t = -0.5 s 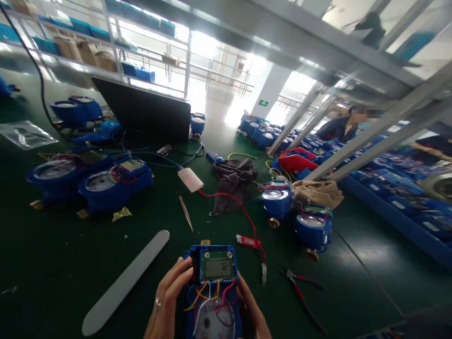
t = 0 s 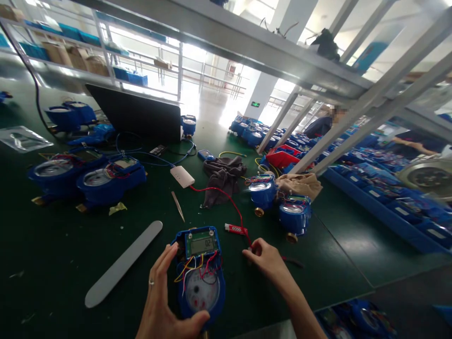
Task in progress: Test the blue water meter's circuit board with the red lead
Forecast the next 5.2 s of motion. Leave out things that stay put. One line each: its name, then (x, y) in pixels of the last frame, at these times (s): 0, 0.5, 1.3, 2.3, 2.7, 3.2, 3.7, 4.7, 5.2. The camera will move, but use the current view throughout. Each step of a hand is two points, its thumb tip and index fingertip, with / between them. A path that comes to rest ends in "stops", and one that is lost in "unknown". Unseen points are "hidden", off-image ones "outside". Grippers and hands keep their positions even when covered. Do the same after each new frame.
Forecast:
red test lead with connector: (240, 216) (249, 223) (233, 206) (227, 208) stops
left hand: (201, 301)/(173, 250) (203, 305)/(173, 249) (213, 317)/(184, 252) (211, 316)/(192, 258) (211, 317)/(193, 259) stops
right hand: (245, 249)/(251, 250) (253, 244)/(245, 243) (225, 246)/(226, 244) (220, 244)/(223, 246) (220, 244)/(222, 246) (226, 241)/(222, 238) (224, 243)/(222, 240) stops

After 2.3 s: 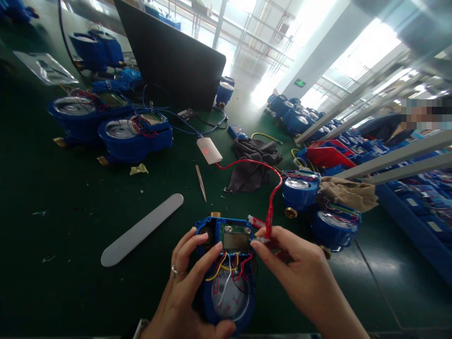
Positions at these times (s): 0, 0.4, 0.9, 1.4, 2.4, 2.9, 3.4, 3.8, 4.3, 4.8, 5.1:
right hand: (255, 242)/(255, 244) (254, 242)/(254, 244) (265, 243)/(257, 236) (260, 243)/(254, 236) stops

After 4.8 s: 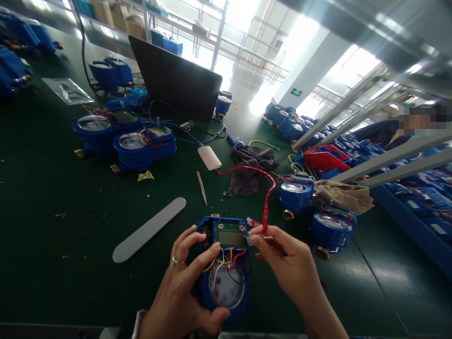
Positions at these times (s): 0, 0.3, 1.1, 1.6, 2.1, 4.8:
blue water meter with open circuit board: (225, 268) (225, 269) (225, 269) (225, 268) (224, 265) (36, 135)
left hand: (226, 308)/(218, 249) (225, 306)/(218, 249) (226, 306)/(218, 249) (228, 309)/(218, 249) (226, 311)/(198, 237) outside

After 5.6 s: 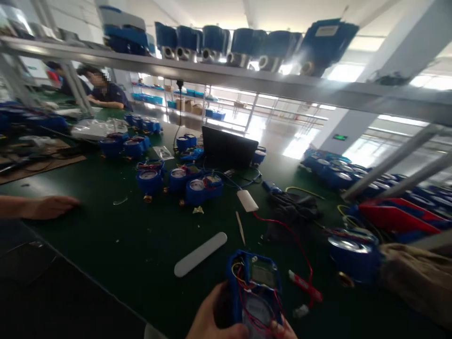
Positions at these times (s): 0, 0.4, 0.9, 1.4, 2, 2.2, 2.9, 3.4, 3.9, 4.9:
blue water meter with open circuit board: (254, 297) (263, 311) (271, 311) (270, 313) (270, 313) (270, 313) (268, 316) (268, 313) stops
red test lead with connector: (304, 254) (304, 254) (304, 254) (304, 254) (304, 254) (321, 270) (333, 261) (319, 256) (316, 254) (315, 253)
LCD circuit board in blue frame: (262, 273) (269, 278) (274, 276) (274, 275) (274, 275) (274, 275) (273, 278) stops
left hand: (252, 336)/(247, 285) (245, 320)/(232, 274) (244, 286)/(251, 277) (240, 270)/(240, 251) (252, 284)/(251, 249) (250, 290)/(250, 251) (264, 291)/(258, 251) (263, 293)/(263, 259) stops

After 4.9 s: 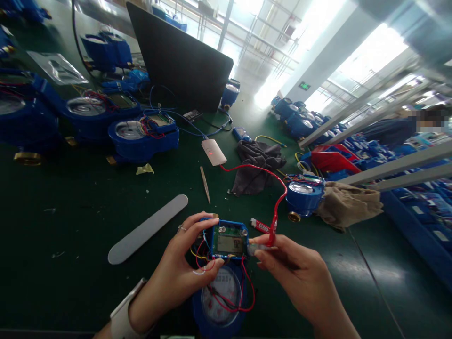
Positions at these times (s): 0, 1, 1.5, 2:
red test lead with connector: (278, 206) (272, 204) (261, 201) (261, 201)

